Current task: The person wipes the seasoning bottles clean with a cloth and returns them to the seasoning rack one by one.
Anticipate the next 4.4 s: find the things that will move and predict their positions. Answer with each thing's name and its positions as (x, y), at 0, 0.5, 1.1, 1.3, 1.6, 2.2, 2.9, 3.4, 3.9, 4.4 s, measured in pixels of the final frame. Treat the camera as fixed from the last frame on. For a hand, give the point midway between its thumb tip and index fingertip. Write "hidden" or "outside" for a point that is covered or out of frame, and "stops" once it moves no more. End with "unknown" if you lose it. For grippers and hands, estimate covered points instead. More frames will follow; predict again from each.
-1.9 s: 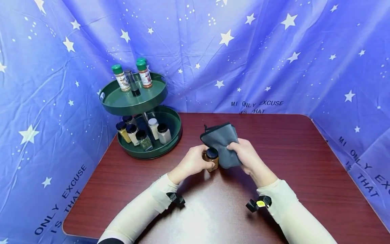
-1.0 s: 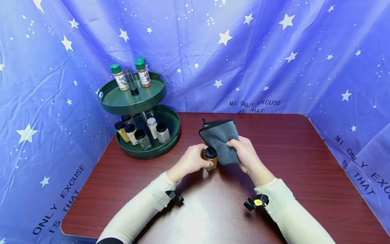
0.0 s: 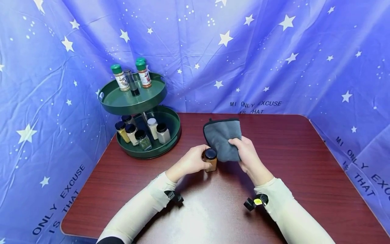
gray cleaning cloth: (224, 140) (226, 138) (225, 139) (223, 139) (220, 141) (221, 142) (221, 142) (219, 146) (227, 138) (226, 138)
right hand: (234, 139) (237, 136) (235, 138) (233, 139) (229, 144) (231, 145) (231, 144) (228, 149) (237, 138) (237, 137)

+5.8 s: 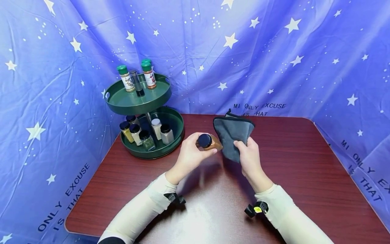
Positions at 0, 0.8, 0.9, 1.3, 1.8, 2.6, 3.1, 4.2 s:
brown spice jar with black lid: (210, 142) (213, 144) (214, 143) (207, 137) (213, 143) (210, 142) (210, 139) (204, 137)
gray cleaning cloth: (233, 136) (228, 141) (226, 143) (229, 141) (225, 142) (229, 139) (225, 144) (229, 140)
left hand: (218, 145) (222, 145) (222, 145) (215, 139) (221, 145) (218, 144) (218, 141) (211, 138)

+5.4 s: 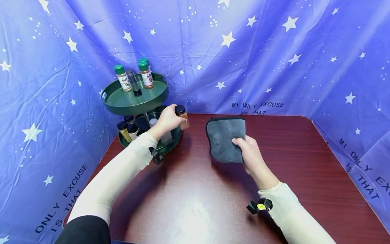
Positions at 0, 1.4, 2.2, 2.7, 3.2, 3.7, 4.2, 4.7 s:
brown spice jar with black lid: (182, 117) (174, 122) stops
gray cleaning cloth: (225, 140) (226, 141) (226, 140) (226, 141) (227, 140) (220, 147) (210, 155) hidden
left hand: (187, 116) (177, 118) (176, 119) (176, 119) (180, 111) (187, 108) (201, 125) unknown
right hand: (237, 139) (236, 140) (237, 141) (237, 141) (237, 144) (231, 152) (220, 159) unknown

